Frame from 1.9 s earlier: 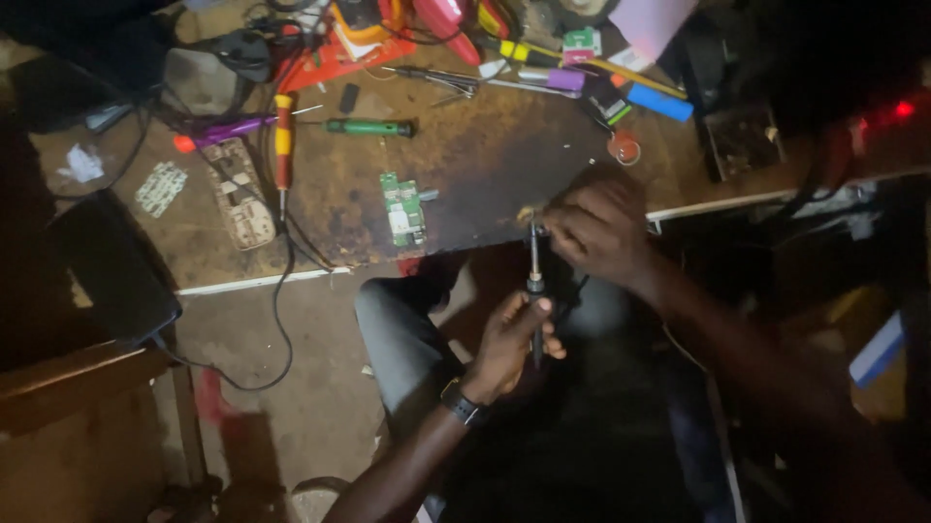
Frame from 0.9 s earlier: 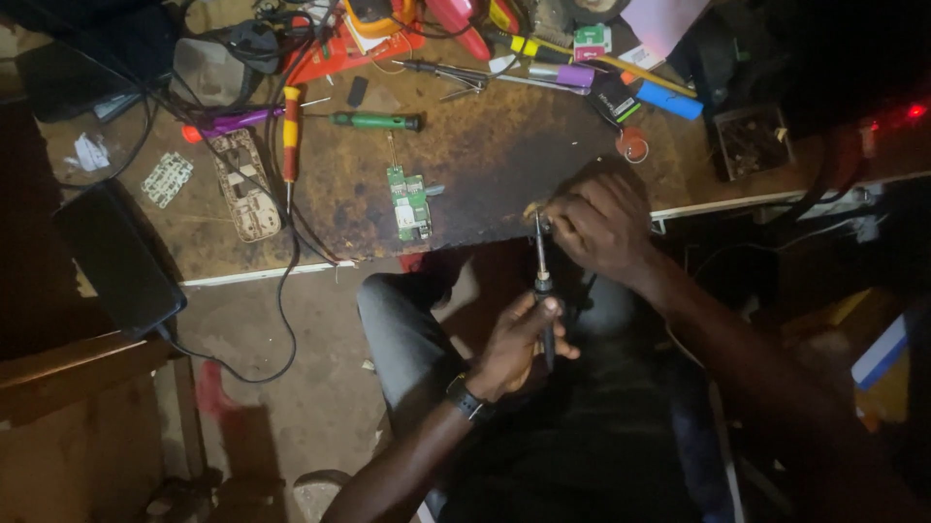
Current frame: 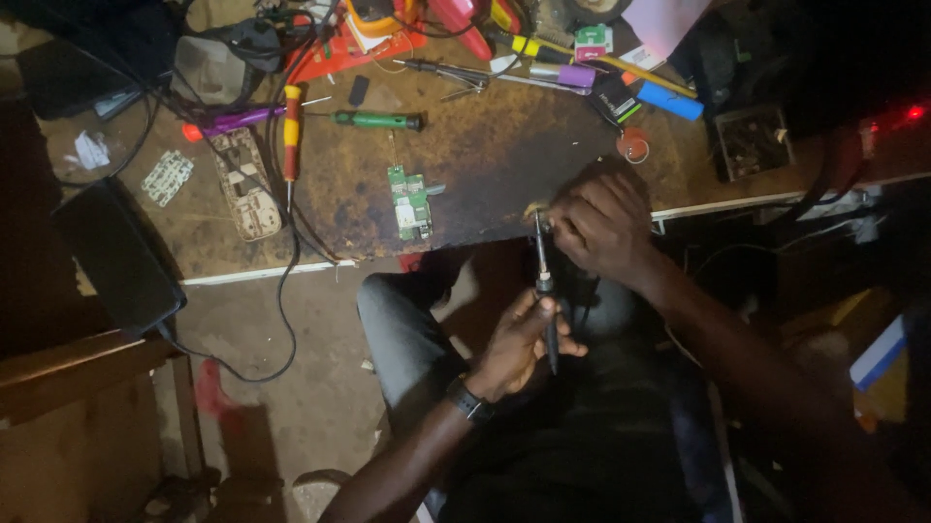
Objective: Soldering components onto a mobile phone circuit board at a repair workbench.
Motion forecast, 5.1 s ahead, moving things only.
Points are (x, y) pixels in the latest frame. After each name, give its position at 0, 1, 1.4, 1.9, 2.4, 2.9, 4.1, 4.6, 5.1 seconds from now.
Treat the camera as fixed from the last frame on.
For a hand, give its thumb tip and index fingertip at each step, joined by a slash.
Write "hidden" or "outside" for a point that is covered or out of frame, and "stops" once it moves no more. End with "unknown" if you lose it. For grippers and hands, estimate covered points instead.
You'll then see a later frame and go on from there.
left hand: (551, 300)/(559, 303) (534, 296)/(563, 307) (531, 299)/(561, 309) (530, 298)/(560, 310) (529, 297)/(557, 311) (528, 297)/(555, 312) (532, 299)/(560, 307) (558, 307)/(561, 295) (562, 305)/(553, 298)

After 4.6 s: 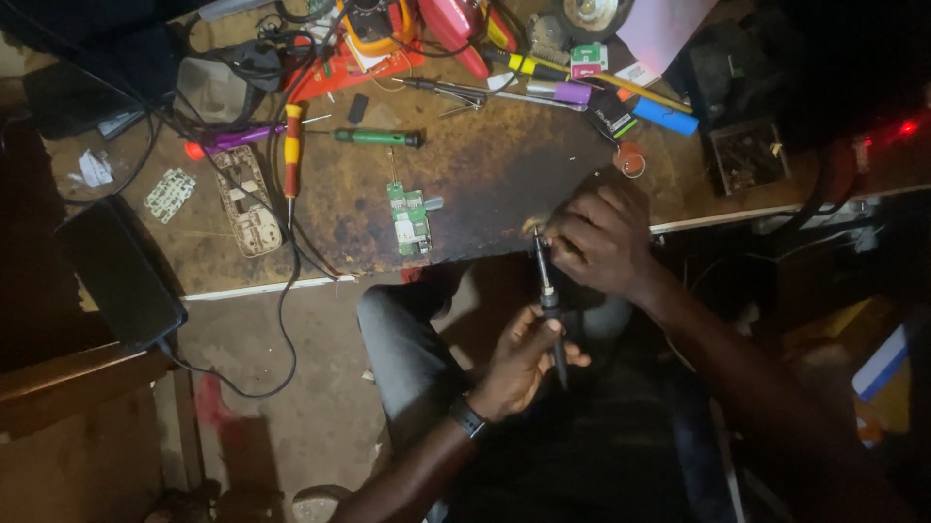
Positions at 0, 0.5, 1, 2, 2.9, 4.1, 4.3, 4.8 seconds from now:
left hand: (556, 321)/(560, 308) (561, 319)/(552, 312) (558, 320)/(544, 316) (538, 314)/(544, 311) (558, 320)/(549, 308) (560, 322)/(539, 318) stops

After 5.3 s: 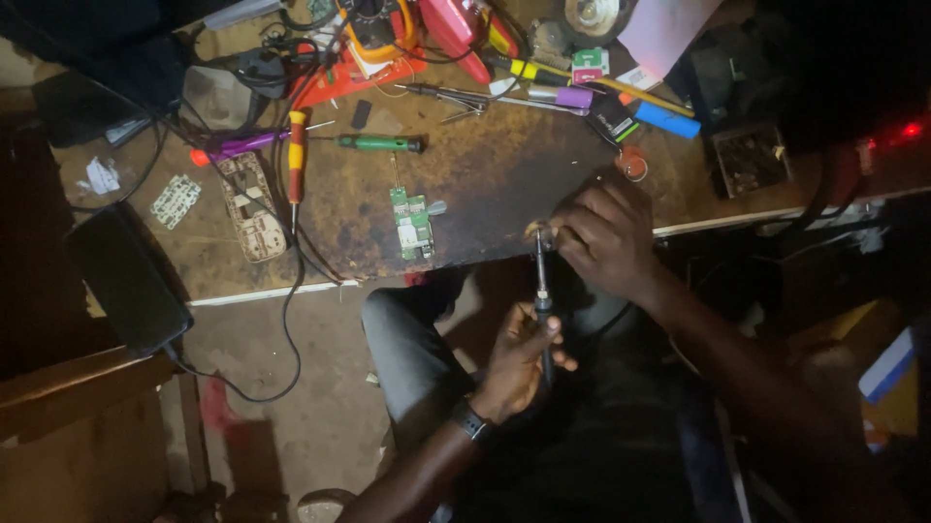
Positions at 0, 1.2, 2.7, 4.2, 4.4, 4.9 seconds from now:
black-handled soldering iron: (543, 305) (545, 301) (544, 302) (547, 200) (546, 203) (544, 208)
left hand: (556, 319)/(544, 317) (539, 314)/(554, 313) (543, 320)/(553, 313) (420, 262)/(394, 240) (445, 256)/(409, 240) (452, 256)/(426, 258)
right hand: (551, 228)/(554, 228) (570, 219)/(568, 215) outside (573, 227)/(578, 196) (572, 227)/(567, 198) (574, 231)/(567, 200)

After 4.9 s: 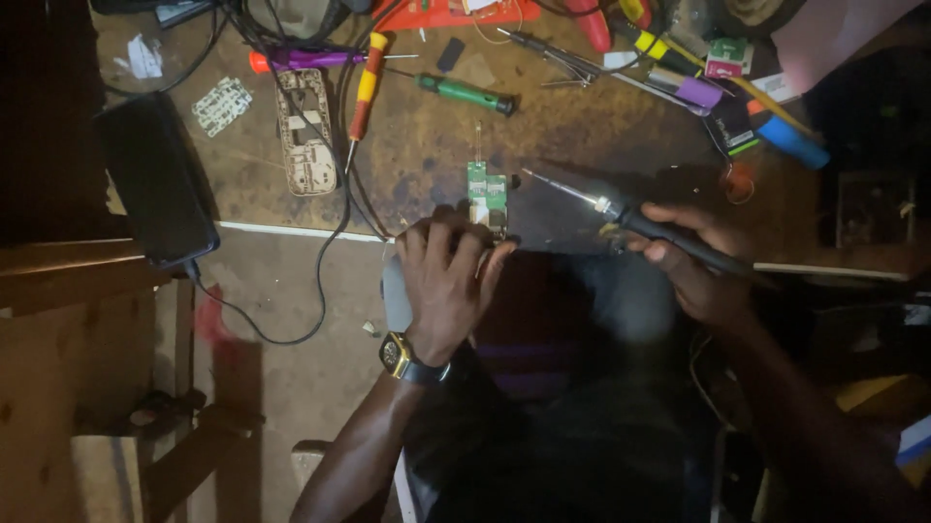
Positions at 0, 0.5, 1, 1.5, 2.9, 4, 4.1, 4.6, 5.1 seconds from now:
black-handled soldering iron: (623, 214) (646, 239) (680, 255) (693, 272) (654, 254) stops
green phone circuit board: (487, 200) (526, 227) (543, 241) stops
left hand: (515, 245)/(485, 240) (539, 273)/(512, 265) (558, 284)/(537, 265) (523, 265)/(543, 243) stops
right hand: (652, 248)/(650, 210) (673, 265)/(675, 232) (704, 253)/(695, 275) (720, 264)/(697, 298) (667, 276)/(678, 253) (660, 283)/(663, 254) (660, 283)/(665, 255) (662, 285)/(668, 254) (668, 287)/(664, 259)

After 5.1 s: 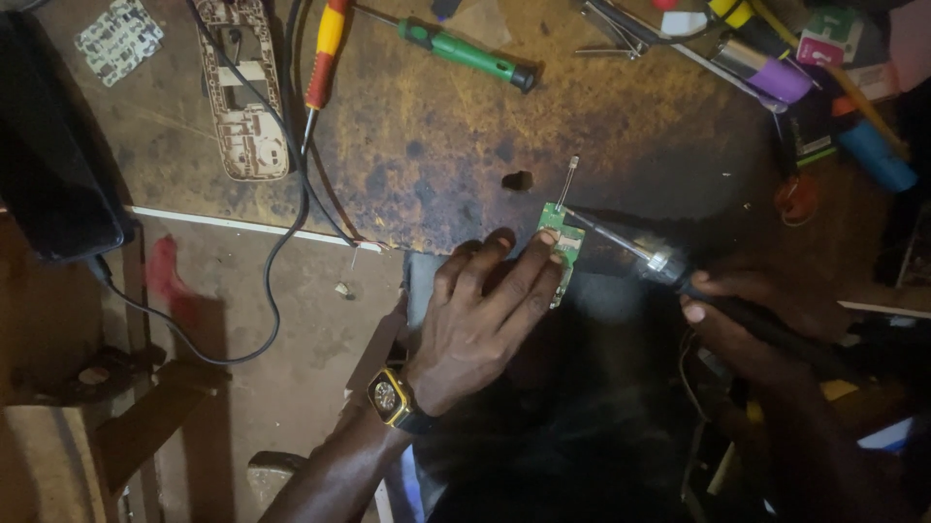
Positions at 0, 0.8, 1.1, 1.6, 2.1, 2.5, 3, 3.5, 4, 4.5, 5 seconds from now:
right hand: (693, 311)/(695, 280) (685, 308)/(697, 288) (684, 304)/(695, 286) (689, 314)/(692, 282) (689, 313)/(696, 286) (687, 308)/(701, 285) (690, 304)/(705, 312) (687, 312)/(697, 320) (686, 306)/(699, 290) (694, 312)/(696, 295) (688, 310)/(713, 325)

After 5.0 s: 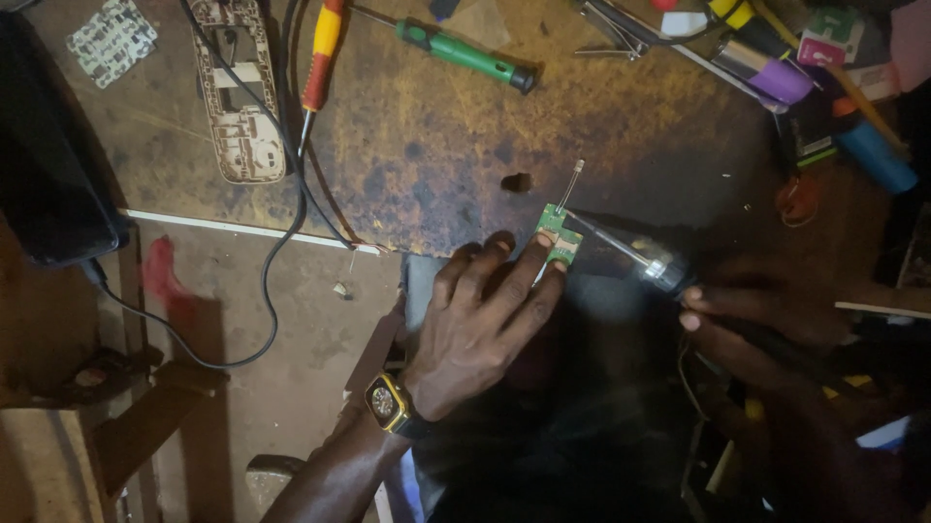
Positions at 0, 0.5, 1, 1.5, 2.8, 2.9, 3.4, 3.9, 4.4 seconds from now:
right hand: (687, 311)/(712, 325) (691, 300)/(708, 324) (687, 323)/(688, 293) (687, 317)/(691, 294) (692, 312)/(694, 286) (688, 309)/(697, 288) (691, 314)/(694, 289) (692, 311)/(700, 286) (682, 312)/(713, 334)

